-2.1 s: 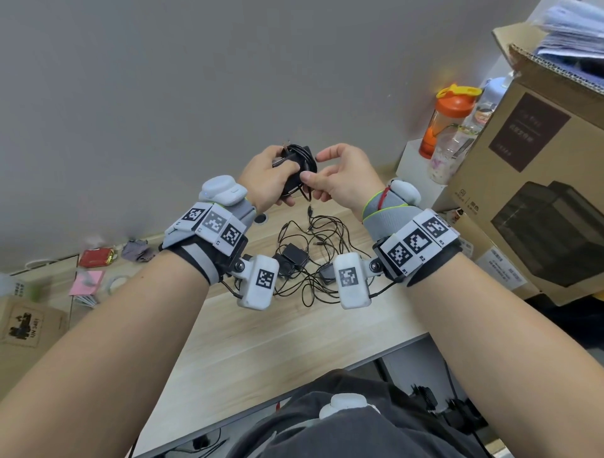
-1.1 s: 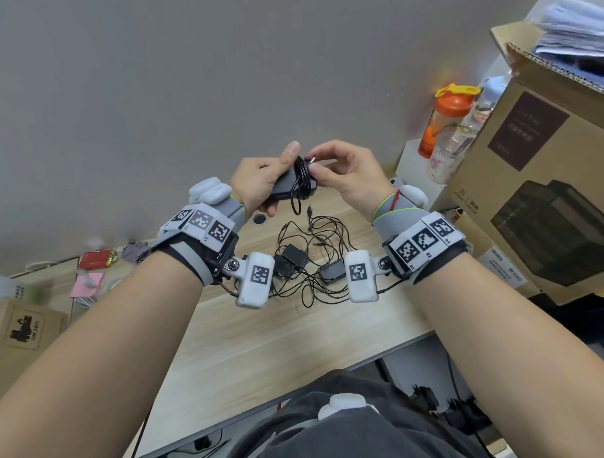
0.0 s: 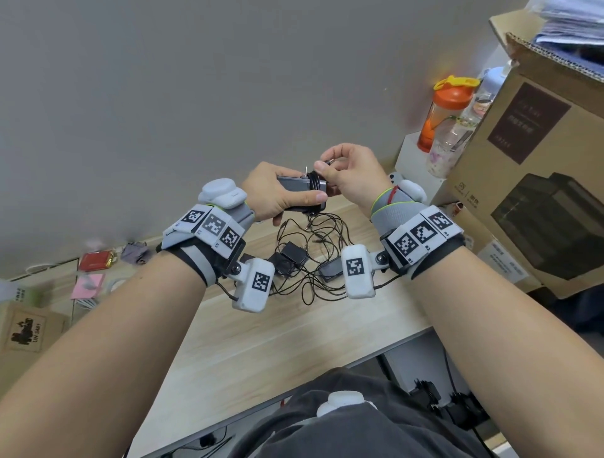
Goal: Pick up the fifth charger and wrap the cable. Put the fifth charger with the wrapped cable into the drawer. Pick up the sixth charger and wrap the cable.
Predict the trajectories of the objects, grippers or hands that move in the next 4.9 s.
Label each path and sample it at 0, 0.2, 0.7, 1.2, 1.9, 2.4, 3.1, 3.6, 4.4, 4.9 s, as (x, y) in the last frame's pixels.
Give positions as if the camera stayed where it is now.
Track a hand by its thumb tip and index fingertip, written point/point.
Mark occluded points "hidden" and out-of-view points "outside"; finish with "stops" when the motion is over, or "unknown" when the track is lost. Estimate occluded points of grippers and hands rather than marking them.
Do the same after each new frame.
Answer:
black charger with cable: (305, 192) (310, 194) (356, 213) (458, 280) (487, 359) (465, 370) (458, 377) (459, 376) hidden hidden
left hand: (332, 190)/(321, 187) (323, 176)/(316, 182) (331, 179)/(336, 198) (397, 272)/(391, 269) (443, 375)/(444, 361) (433, 386)/(431, 371) (432, 395)/(431, 381) (434, 394)/(430, 380) (388, 336)/(391, 337) (285, 296)/(282, 292)
right hand: (314, 165)/(322, 164) (316, 164)/(318, 173) (339, 194)/(344, 191) (409, 282)/(407, 271) (462, 372)/(458, 355) (454, 380)/(455, 366) (457, 385)/(453, 377) (450, 386)/(457, 370) (412, 317)/(411, 320) (318, 280)/(317, 286)

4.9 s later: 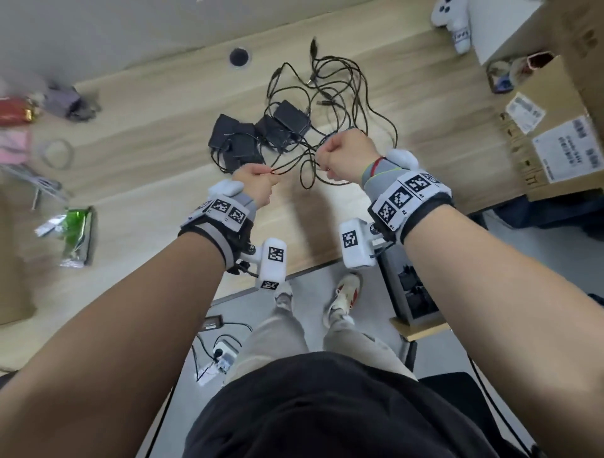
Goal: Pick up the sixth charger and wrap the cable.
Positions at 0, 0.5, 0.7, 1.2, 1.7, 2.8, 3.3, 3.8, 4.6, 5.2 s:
black charger with cable: (243, 148) (243, 148) (243, 134) (252, 130) (288, 42) outside outside outside outside outside
left hand: (278, 178)/(274, 172) (249, 146)/(234, 146) (259, 134)/(240, 157) (252, 133)/(244, 138) (277, 29)/(276, 43) outside outside outside outside outside
right hand: (324, 158)/(322, 167) (260, 146)/(261, 146) (262, 152)/(257, 148) (276, 137)/(262, 133) (310, 78)/(291, 75) outside outside/(361, 15) outside outside outside

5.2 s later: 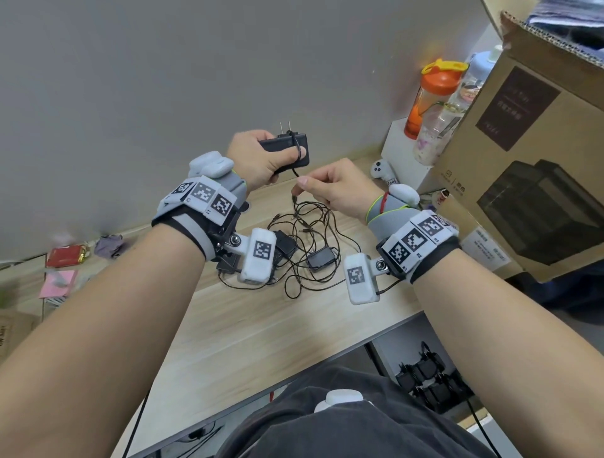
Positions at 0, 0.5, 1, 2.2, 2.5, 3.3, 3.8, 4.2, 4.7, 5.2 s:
black charger with cable: (285, 152) (298, 185) (314, 175) (303, 181) (313, 180) (279, 174) (309, 183) (305, 152) (276, 155) (290, 171)
left hand: (304, 148)/(283, 152) (312, 191)/(295, 185) (327, 180)/(309, 171) (321, 190)/(296, 176) (326, 191)/(304, 174) (303, 177)/(276, 168) (323, 192)/(301, 177) (325, 154)/(296, 151) (298, 152)/(270, 151) (301, 171)/(300, 158)
right hand: (300, 176)/(296, 193) (308, 153)/(315, 159) (321, 150)/(326, 163) (306, 147)/(318, 148) (320, 144)/(327, 156) (301, 167)/(300, 175) (322, 145)/(328, 152) (316, 164)/(313, 181) (295, 182)/(292, 192) (305, 160)/(321, 152)

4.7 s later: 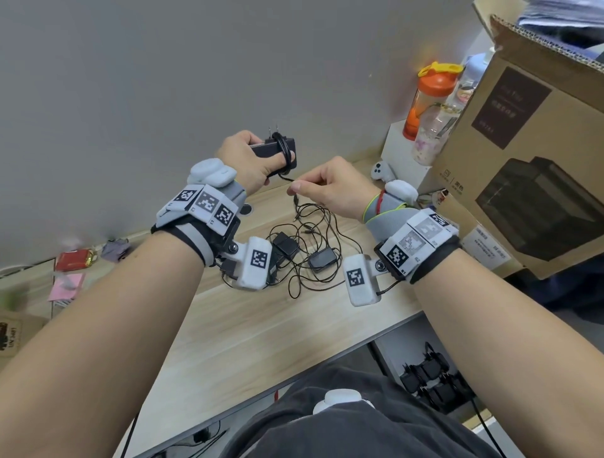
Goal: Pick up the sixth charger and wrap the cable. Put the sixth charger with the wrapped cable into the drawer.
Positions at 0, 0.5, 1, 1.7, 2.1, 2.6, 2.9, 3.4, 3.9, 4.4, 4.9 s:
black charger with cable: (276, 156) (290, 171) (291, 162) (303, 167) (302, 169) (302, 171) (302, 172) (303, 180) (308, 187) (321, 185) (364, 226)
left hand: (297, 153)/(270, 153) (300, 171)/(299, 159) (290, 153)/(292, 149) (306, 164)/(295, 154) (307, 169)/(296, 155) (302, 165)/(304, 161) (300, 167)/(303, 159) (321, 149)/(308, 173) (324, 175)/(311, 181) (326, 151)/(325, 179) (365, 198)/(366, 219)
right hand: (294, 182)/(292, 192) (303, 160)/(318, 152) (303, 164)/(311, 165) (310, 158)/(325, 164) (311, 164)/(319, 157) (309, 158)/(318, 150) (315, 167)/(318, 146) (321, 150)/(328, 155) (317, 158)/(325, 165) (336, 159)/(332, 169) (370, 212)/(359, 221)

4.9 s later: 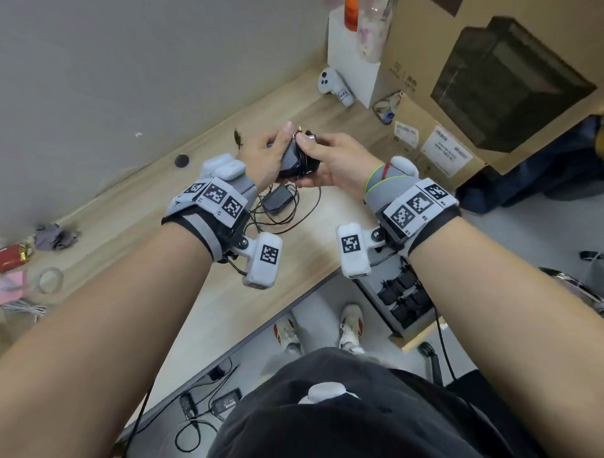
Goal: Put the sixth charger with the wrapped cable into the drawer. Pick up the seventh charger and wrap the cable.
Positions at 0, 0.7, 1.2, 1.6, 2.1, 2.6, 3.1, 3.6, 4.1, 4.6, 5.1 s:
black charger with cable: (297, 158) (413, 247) (434, 262) (425, 262) (427, 268) (429, 269) hidden hidden hidden hidden hidden
black charger with cable: hidden (221, 224) (221, 224) (221, 224) (221, 224) (221, 224) (221, 224) (221, 224) (221, 224) (206, 203) (154, 144)
black charger with cable: hidden (183, 222) (183, 222) (183, 222) (183, 222) (183, 222) (183, 222) (183, 222) (183, 222) (183, 222) (169, 214)
left hand: (290, 122)/(298, 149) (398, 247)/(397, 241) (396, 283)/(396, 280) (392, 296)/(388, 292) (392, 295)/(388, 292) (395, 293)/(391, 293) (403, 269)/(408, 271) (310, 217)/(305, 220) (227, 223)/(200, 218) (210, 202)/(198, 202) (167, 154)/(141, 142)
right hand: (297, 139)/(292, 152) (415, 244)/(415, 239) (443, 261)/(451, 251) (434, 258)/(442, 248) (433, 264)/(442, 259) (433, 264)/(439, 257) (418, 239)/(411, 244) (323, 195)/(323, 200) (254, 210)/(257, 218) (228, 200)/(227, 203) (174, 167)/(168, 161)

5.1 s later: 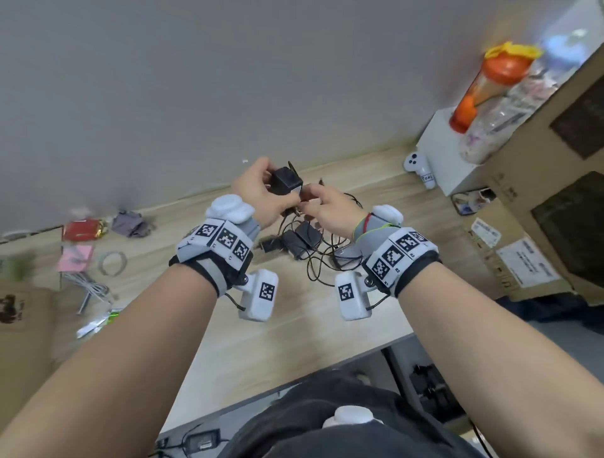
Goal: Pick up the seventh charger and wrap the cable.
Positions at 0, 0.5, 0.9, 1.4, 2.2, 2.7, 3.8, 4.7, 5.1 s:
black charger with cable: (284, 181) (299, 158) (320, 135) (321, 138) (313, 114) (324, 132) (320, 190) (304, 168) (315, 150)
black charger with cable: (271, 244) (306, 298) stops
left hand: (300, 196)/(282, 180) (322, 156)/(297, 146) (349, 131)/(321, 125) (338, 109)/(342, 138) (328, 95)/(320, 116) (372, 130)/(331, 125) (337, 215)/(328, 210) (340, 181)/(312, 181) (351, 161)/(326, 163)
right hand: (296, 206)/(292, 199) (325, 221)/(336, 228) (329, 176)/(330, 177) (335, 156)/(345, 136) (358, 152)/(349, 178) (320, 197)/(327, 221) (343, 174)/(337, 187) (369, 158)/(377, 157) (329, 201)/(329, 205)

